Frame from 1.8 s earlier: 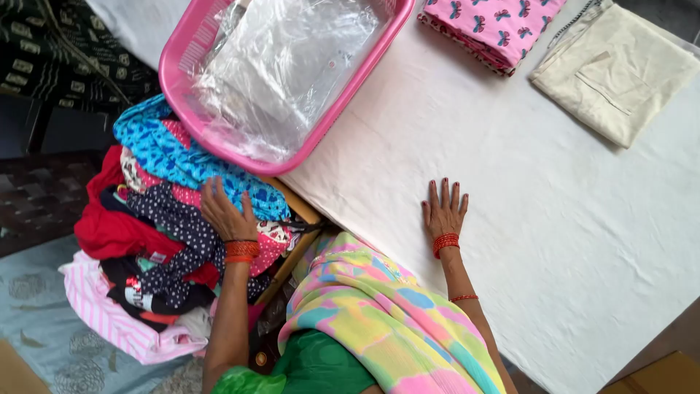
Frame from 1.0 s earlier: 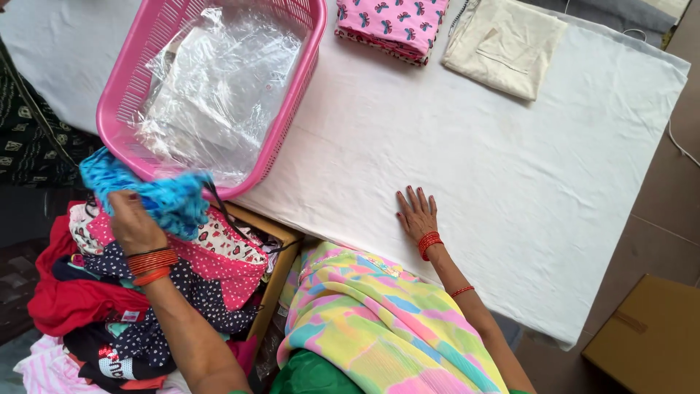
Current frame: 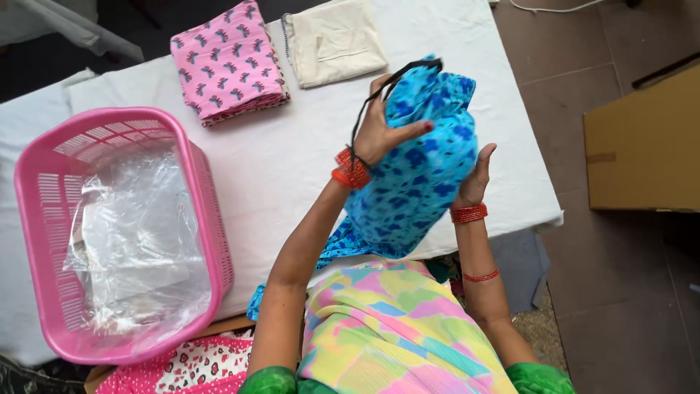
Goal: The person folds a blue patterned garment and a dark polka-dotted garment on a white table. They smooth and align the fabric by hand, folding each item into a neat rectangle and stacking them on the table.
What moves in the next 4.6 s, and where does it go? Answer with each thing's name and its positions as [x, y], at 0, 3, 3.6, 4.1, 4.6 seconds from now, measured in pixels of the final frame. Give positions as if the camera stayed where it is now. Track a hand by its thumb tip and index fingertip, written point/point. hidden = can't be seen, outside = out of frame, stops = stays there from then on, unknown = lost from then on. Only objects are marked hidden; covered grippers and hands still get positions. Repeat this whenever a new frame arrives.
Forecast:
blue floral drawstring pants: [418, 175] [365, 46] [389, 80] [414, 128] [410, 172]
left hand: [423, 121]/[401, 80] [86, 100]/[85, 92] [203, 127]/[207, 127] [243, 206]/[243, 193] [252, 233]/[254, 222]
right hand: [495, 146]/[460, 127] [506, 102]/[503, 93] [543, 79]/[543, 72] [548, 135]/[543, 129] [572, 182]/[570, 177]

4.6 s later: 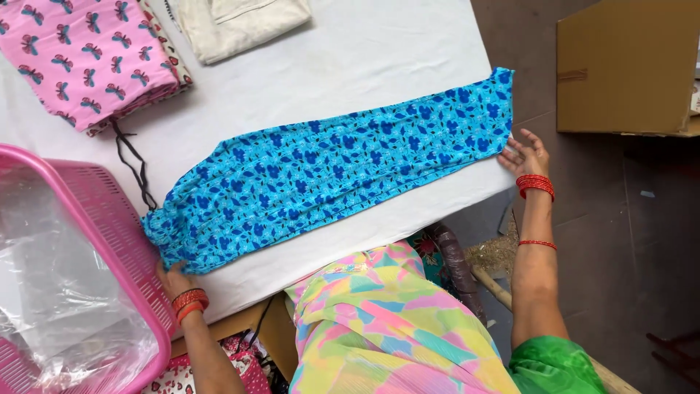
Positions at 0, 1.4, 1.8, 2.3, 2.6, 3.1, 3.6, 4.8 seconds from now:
blue floral drawstring pants: [334, 170] [338, 169] [336, 179] [340, 178] [335, 172] [315, 180] [267, 198] [265, 189]
left hand: [181, 271]/[179, 259] [214, 226]/[192, 214] [238, 175]/[226, 161] [213, 175]/[208, 173] [201, 178]/[190, 166] [259, 277]/[234, 266] [160, 306]/[145, 307] [167, 300]/[166, 297]
right hand: [519, 139]/[517, 130] [506, 92]/[517, 76] [470, 117]/[475, 98] [492, 92]/[500, 78] [504, 60]/[504, 53] [363, 214]/[347, 193] [198, 228]/[186, 228] [130, 256]/[118, 258]

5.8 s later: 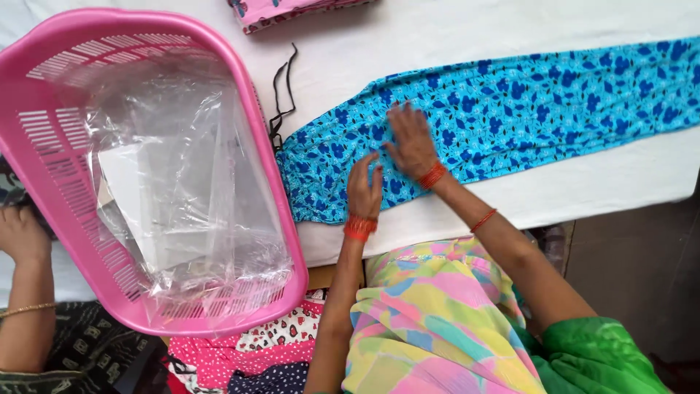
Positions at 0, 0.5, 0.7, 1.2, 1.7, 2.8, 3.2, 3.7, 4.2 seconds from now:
blue floral drawstring pants: [487, 118] [518, 126] [540, 125] [565, 131] [574, 131] [591, 144] [600, 143] [597, 142] [620, 157]
left hand: [383, 165]/[373, 148] [386, 106]/[377, 77] [451, 206]/[453, 187] [430, 210]/[436, 198] [435, 209]/[441, 200] [561, 203]/[566, 185] [535, 201]/[553, 189] [511, 207]/[529, 194] [523, 219]/[538, 209]
right hand: [385, 143]/[392, 111] [483, 237]/[467, 220] [507, 197]/[513, 179] [562, 176]/[558, 171] [560, 189]/[561, 178] outside outside outside outside

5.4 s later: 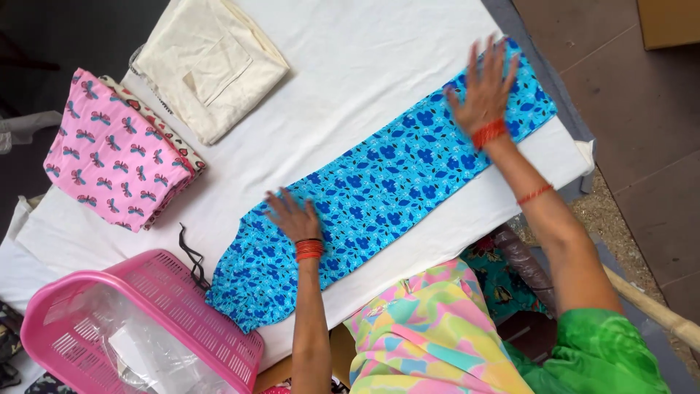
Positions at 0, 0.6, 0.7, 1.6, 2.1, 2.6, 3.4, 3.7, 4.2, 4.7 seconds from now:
blue floral drawstring pants: [377, 186] [337, 199] [325, 206] [303, 208] [295, 220] [292, 220] [334, 200] [351, 201] stops
left hand: [313, 200]/[287, 186] [262, 251]/[237, 244] [275, 238]/[250, 224] [279, 287]/[253, 280] [289, 307]/[273, 295] [285, 308]/[266, 297] [271, 303]/[254, 290] [258, 243]/[242, 225] [287, 225]/[263, 213] [268, 256]/[243, 257]
right hand: [442, 91]/[468, 51] [496, 79]/[521, 72] [420, 115]/[450, 85] [266, 281]/[249, 269] [221, 285]/[201, 274] [221, 312]/[201, 312] [246, 290]/[224, 276] [290, 305]/[271, 292] [315, 230]/[316, 202] [410, 176]/[437, 157]

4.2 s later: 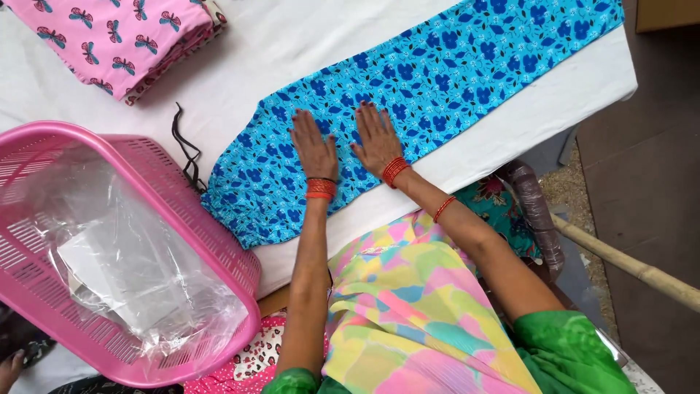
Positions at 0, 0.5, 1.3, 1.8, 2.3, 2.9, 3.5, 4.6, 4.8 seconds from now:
blue floral drawstring pants: [405, 104] [401, 109] [402, 132] [402, 131] [411, 128] [408, 124] [426, 113] [414, 118] [365, 141]
left hand: [324, 130]/[296, 109] [288, 167]/[257, 163] [359, 136]/[333, 118] [303, 114]/[274, 95] [428, 131]/[415, 99] [356, 105]/[329, 84] unknown
right hand: [348, 146]/[357, 111] [474, 98]/[511, 79] [413, 117]/[411, 81] [451, 6]/outside [552, 18]/outside outside/[591, 32] [643, 10]/outside outside [448, 72]/[456, 64]

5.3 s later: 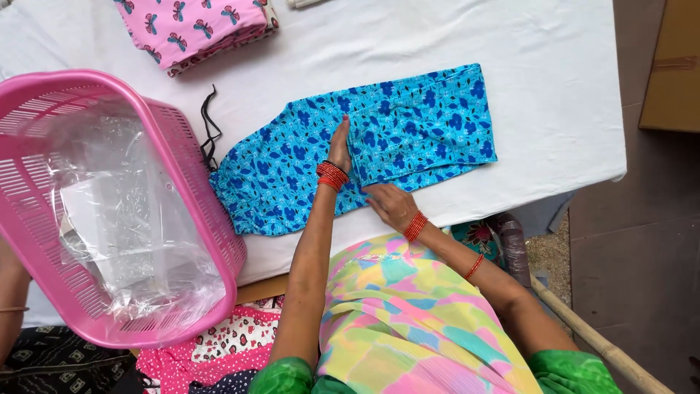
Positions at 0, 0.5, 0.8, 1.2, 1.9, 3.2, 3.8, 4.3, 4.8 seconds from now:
left hand: [342, 121]/[340, 118] [357, 123]/[357, 112] [351, 115]/[358, 114] [353, 107]/[362, 106] [369, 162]/[360, 162] [362, 117]/[352, 118] [335, 132]/[330, 118] [276, 160]/[272, 153] [285, 161]/[268, 151]
right hand: [368, 198]/[365, 186] [363, 111]/[354, 102] [365, 116]/[361, 112] [359, 105]/[354, 99] [359, 104]/[357, 99] [361, 100]/[357, 93] [393, 166]/[397, 143] [418, 156]/[428, 142] [417, 165]/[423, 148]

